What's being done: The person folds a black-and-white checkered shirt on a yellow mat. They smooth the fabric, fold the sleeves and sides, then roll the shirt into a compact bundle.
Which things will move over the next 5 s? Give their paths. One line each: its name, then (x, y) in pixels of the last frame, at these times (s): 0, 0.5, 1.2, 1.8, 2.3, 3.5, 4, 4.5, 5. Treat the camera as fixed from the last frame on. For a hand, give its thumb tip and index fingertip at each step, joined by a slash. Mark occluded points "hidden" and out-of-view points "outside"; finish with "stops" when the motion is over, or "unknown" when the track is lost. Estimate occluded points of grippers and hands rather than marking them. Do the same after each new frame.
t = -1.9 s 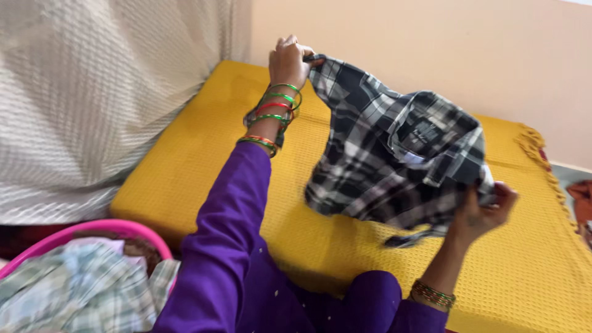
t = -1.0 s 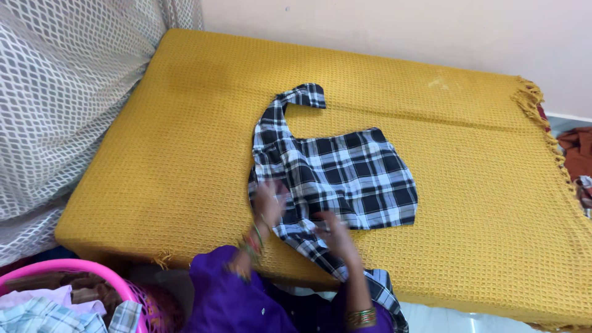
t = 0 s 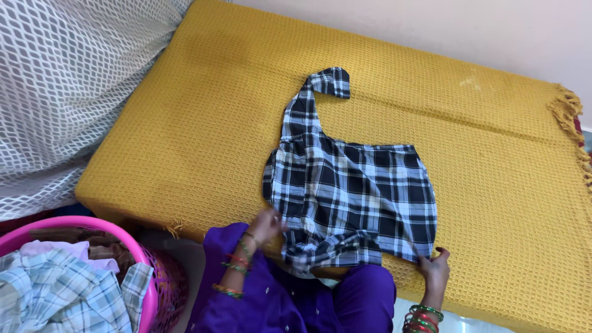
black-and-white checkered shirt: (350, 194) (341, 195) (334, 196) (340, 176) (342, 180) (339, 192) (345, 187) (338, 171) (341, 170)
left hand: (288, 225)/(281, 218) (257, 208)/(251, 193) (292, 133)/(279, 132) (306, 115)/(299, 109) (311, 146)/(310, 131) (329, 263)/(319, 242) (311, 271)/(315, 259) (303, 135)/(290, 119) (277, 176)/(263, 171)
right hand: (418, 254)/(439, 247) (408, 252)/(429, 243) (401, 155)/(409, 152) (389, 133)/(394, 130) (391, 156)/(399, 146) (405, 248)/(419, 229) (415, 250)/(420, 246) (416, 199)/(418, 203) (414, 205)/(422, 207)

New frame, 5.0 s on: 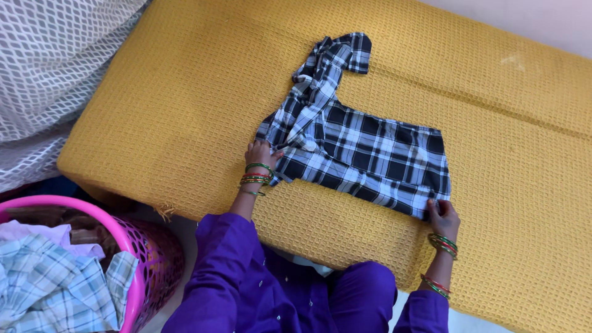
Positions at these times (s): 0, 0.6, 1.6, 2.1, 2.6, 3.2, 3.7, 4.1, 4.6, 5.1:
black-and-white checkered shirt: (353, 153) (346, 161) (336, 168) (342, 173) (339, 171) (347, 178) (336, 178) (337, 173) (337, 181) (336, 179)
left hand: (284, 153)/(269, 146) (270, 168)/(262, 161) (322, 201)/(324, 189) (308, 207)/(280, 176) (304, 205)/(274, 177) (308, 207)/(292, 177) (310, 205)/(295, 181) (285, 198)/(281, 182) (279, 186)/(267, 174) (278, 185)/(260, 169)
right hand: (428, 197)/(436, 199) (425, 210)/(430, 214) (327, 216)/(334, 195) (384, 231)/(390, 209) (396, 209)/(411, 202) (332, 102)/(329, 106) (419, 182)/(420, 177) (379, 290)/(416, 281) (377, 286)/(375, 270) (343, 228)/(348, 215)

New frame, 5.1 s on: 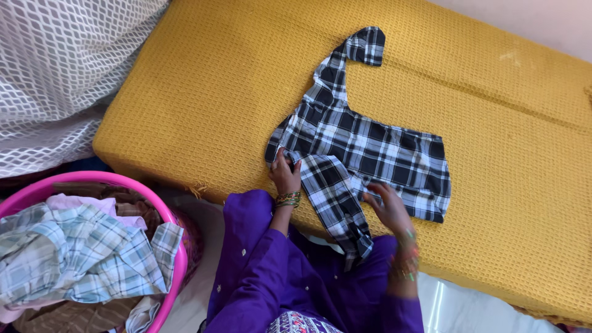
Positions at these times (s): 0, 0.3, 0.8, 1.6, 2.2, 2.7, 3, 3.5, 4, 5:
left hand: (299, 163)/(283, 147) (292, 160)/(284, 145) (297, 153)/(283, 143) (325, 163)/(320, 155) (331, 194)/(332, 164) (320, 163)/(315, 162) (317, 164)/(308, 159) (317, 167)/(315, 152) (340, 178)/(348, 162) (320, 161)/(325, 155)
right hand: (363, 198)/(367, 189) (335, 167)/(341, 162) (331, 164)/(342, 160) (339, 213)/(354, 210) (341, 216)/(346, 203) (370, 136)/(359, 134) (363, 153)/(365, 152) (338, 180)/(349, 171) (362, 128)/(374, 124) (386, 172)/(382, 163)

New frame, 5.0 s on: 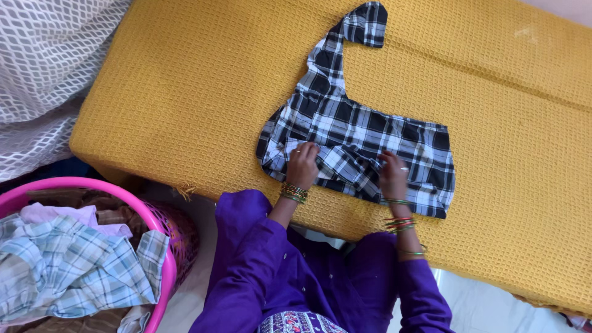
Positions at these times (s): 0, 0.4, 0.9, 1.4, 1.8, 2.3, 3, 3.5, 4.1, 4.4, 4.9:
black-and-white checkered shirt: (355, 148) (359, 147) (361, 149) (359, 147) (362, 146) (354, 146) (360, 152) (359, 163) (362, 165) stops
left hand: (314, 156)/(318, 150) (335, 170)/(337, 151) (299, 148)/(289, 139) (293, 103)/(285, 99) (316, 96)/(302, 80) (311, 94)/(297, 86) (305, 100)/(302, 90) (278, 126)/(283, 114) (284, 113)/(294, 110) (288, 115)/(294, 114) (289, 116)/(295, 112)
right hand: (384, 166)/(380, 157) (341, 185)/(348, 159) (366, 204)/(372, 169) (407, 149)/(409, 140) (380, 139)/(386, 120) (434, 134)/(445, 129) (459, 156)/(465, 156) (436, 185)/(434, 174) (382, 182)/(388, 164) (415, 165)/(424, 160) (342, 86)/(347, 80)

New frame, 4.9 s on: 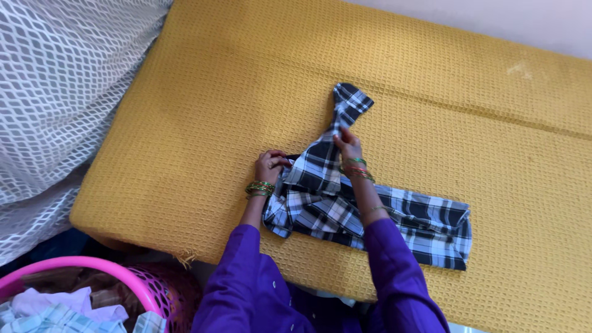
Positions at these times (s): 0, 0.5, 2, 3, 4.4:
left hand: (283, 166)/(289, 162) (277, 162)/(275, 153) (302, 164)/(294, 152) (334, 199)/(334, 187) (311, 190)/(303, 181)
right hand: (334, 133)/(338, 126) (355, 259)/(338, 260) (438, 195)/(452, 187) (352, 255)/(338, 241) (352, 158)/(355, 157)

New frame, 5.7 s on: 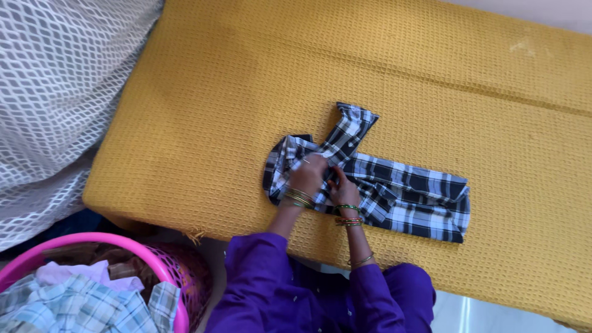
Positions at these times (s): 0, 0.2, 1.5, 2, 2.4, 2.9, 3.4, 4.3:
left hand: (320, 166)/(320, 161) (338, 184)/(334, 169) (339, 186)/(336, 167) (329, 176)/(331, 167) (332, 183)/(337, 169) (316, 169)/(314, 165) (333, 179)/(334, 167) (314, 175)/(307, 161)
right hand: (329, 182)/(335, 168) (340, 174)/(340, 166) (419, 155)/(422, 146) (339, 143)/(340, 142) (334, 137)/(335, 137) (345, 187)/(340, 178) (372, 161)/(353, 153) (361, 170)/(368, 165)

